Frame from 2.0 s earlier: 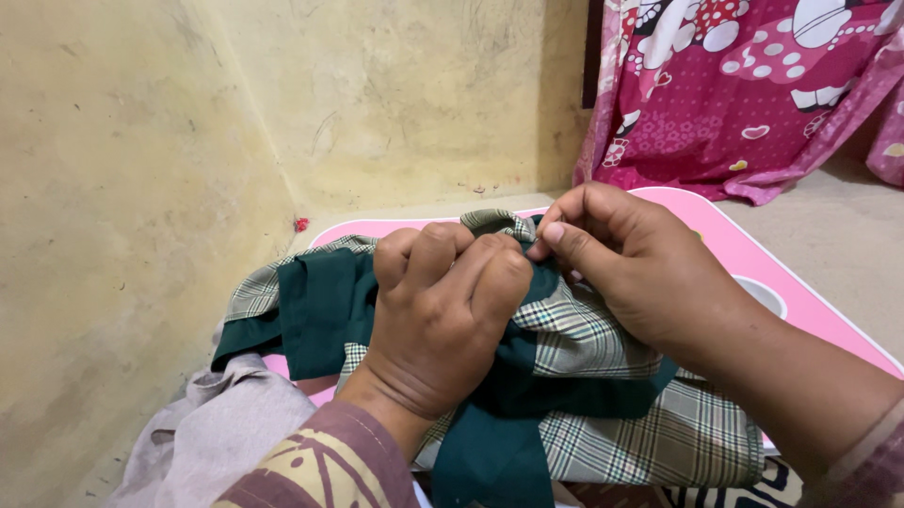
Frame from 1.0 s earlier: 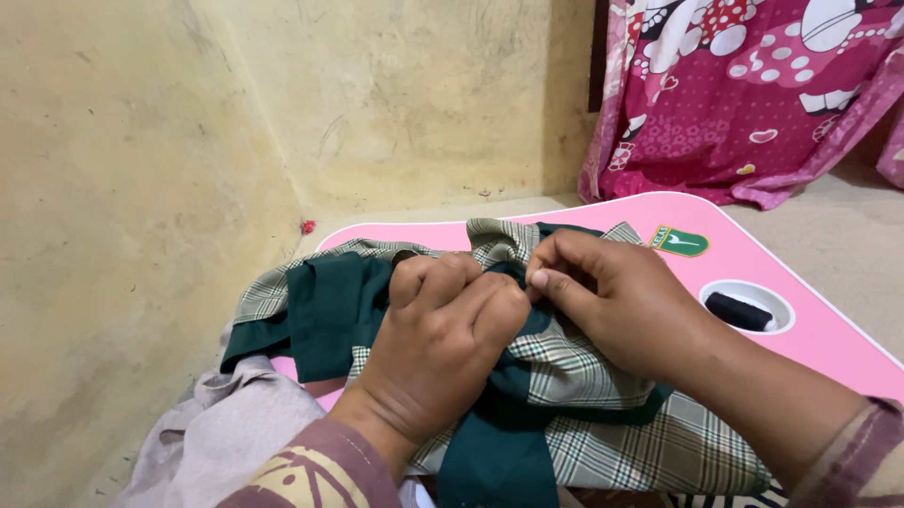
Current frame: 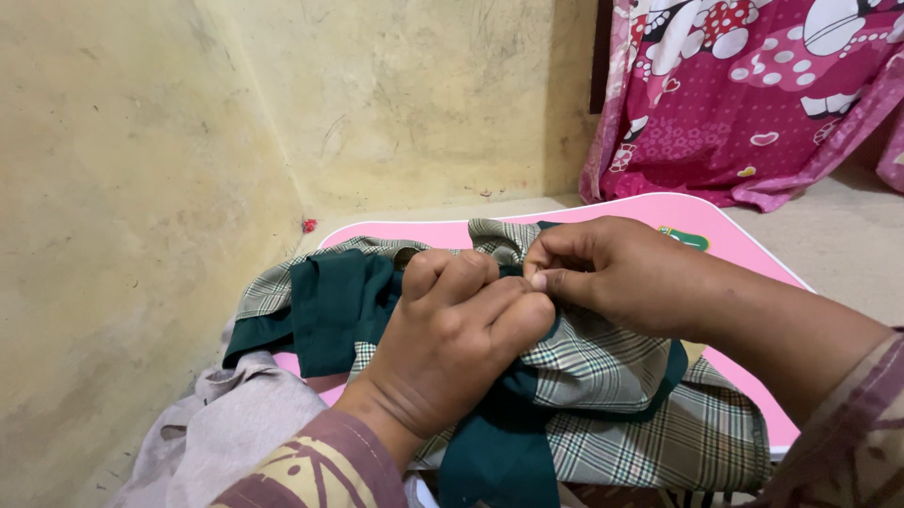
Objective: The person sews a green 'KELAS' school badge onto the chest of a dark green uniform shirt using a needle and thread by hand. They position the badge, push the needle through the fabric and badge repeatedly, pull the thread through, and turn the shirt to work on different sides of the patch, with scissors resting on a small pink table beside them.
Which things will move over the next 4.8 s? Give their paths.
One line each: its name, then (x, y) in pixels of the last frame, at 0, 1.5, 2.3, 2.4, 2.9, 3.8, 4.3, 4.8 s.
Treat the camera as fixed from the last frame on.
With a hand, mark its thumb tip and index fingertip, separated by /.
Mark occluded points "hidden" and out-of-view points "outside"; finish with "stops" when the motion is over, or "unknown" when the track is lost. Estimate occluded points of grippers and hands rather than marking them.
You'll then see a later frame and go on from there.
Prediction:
dark green uniform shirt with plaid panels: (525, 370) (507, 350) (499, 352) (499, 352) (499, 354) stops
green badge with yellow border: hidden (513, 238) (503, 240) (501, 237) (500, 250) (492, 293) (496, 296) (498, 268)
left hand: (525, 312)/(531, 314) (496, 253)/(509, 254) (496, 251)/(507, 252) (497, 251)/(505, 254) (502, 264)/(508, 269) (491, 314)/(471, 329) (489, 308)/(475, 327) (496, 277)/(489, 292)
right hand: (529, 283)/(536, 292) (541, 219)/(555, 174) (522, 267)/(522, 247) (521, 271)/(521, 250) (519, 271)/(525, 262) (507, 297)/(510, 292) (510, 311)/(510, 298) (510, 282)/(514, 278)

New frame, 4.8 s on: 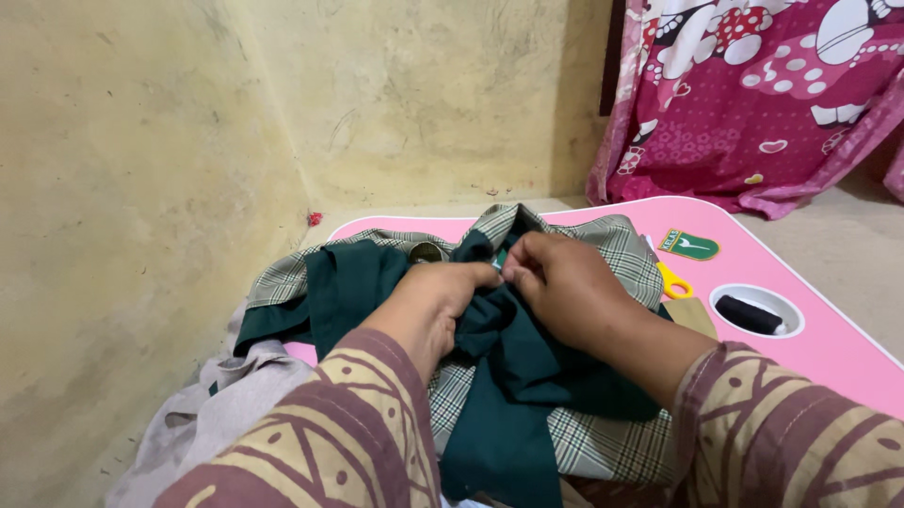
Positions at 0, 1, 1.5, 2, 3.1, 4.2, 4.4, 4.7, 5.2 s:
dark green uniform shirt with plaid panels: (497, 350) (498, 340) (500, 341) (485, 326) (507, 330) (518, 322) stops
green badge with yellow border: (499, 261) (510, 243) (499, 235) (457, 216) (535, 213) (539, 149) (535, 151) (534, 156) (525, 167)
sewing needle with thread: hidden hidden (623, 105) (743, 152) hidden hidden (575, 153) (572, 153) (563, 171)
left hand: (496, 269)/(490, 284) (504, 243)/(489, 236) (480, 231)/(480, 227) (433, 212)/(428, 203) (511, 178)/(564, 218) (533, 156)/(552, 162) (528, 159)/(547, 166) (527, 163)/(543, 172) (519, 172)/(525, 181)
right hand: (511, 273)/(514, 270) (531, 204)/(528, 207) (637, 100)/(629, 110) (762, 152)/(765, 160) (568, 184)/(549, 191) (565, 177)/(572, 160) (574, 171)/(585, 163) (585, 168)/(593, 157) (561, 216)/(567, 206)

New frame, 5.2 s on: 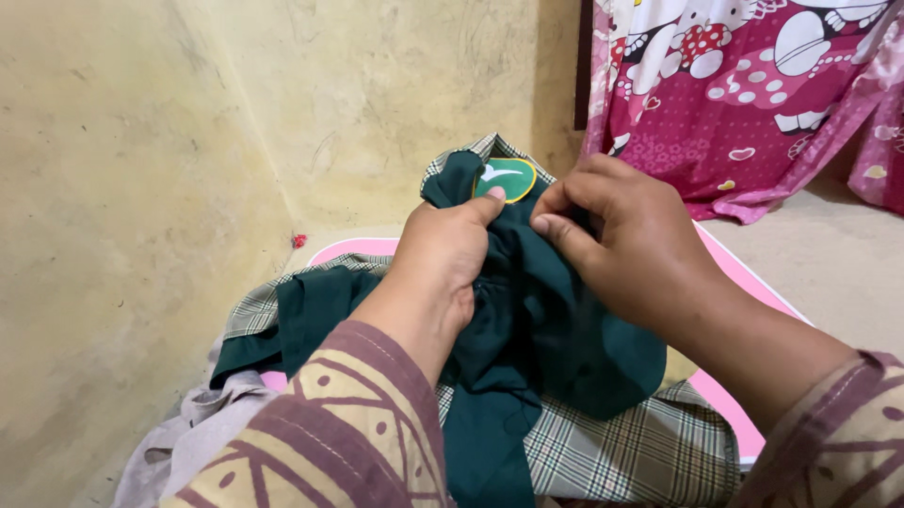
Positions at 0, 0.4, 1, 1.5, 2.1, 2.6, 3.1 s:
green badge with yellow border: (506, 179) (511, 177) (519, 180) (519, 182) (520, 186) (516, 198) (523, 211)
sewing needle with thread: (543, 182) (537, 195) (538, 203) (536, 208) (531, 212) (523, 230) hidden
left hand: (500, 184)/(506, 193) (515, 196)/(516, 186) (520, 200)/(518, 186) (521, 205)/(518, 187) (519, 211)/(516, 193) (514, 224)/(499, 215) (517, 241)/(497, 222)
right hand: (543, 225)/(548, 216) (584, 196)/(557, 189) (556, 212)/(557, 197) (558, 219)/(556, 206) (556, 225)/(553, 210) (545, 238)/(544, 223) (538, 250)/(541, 241)

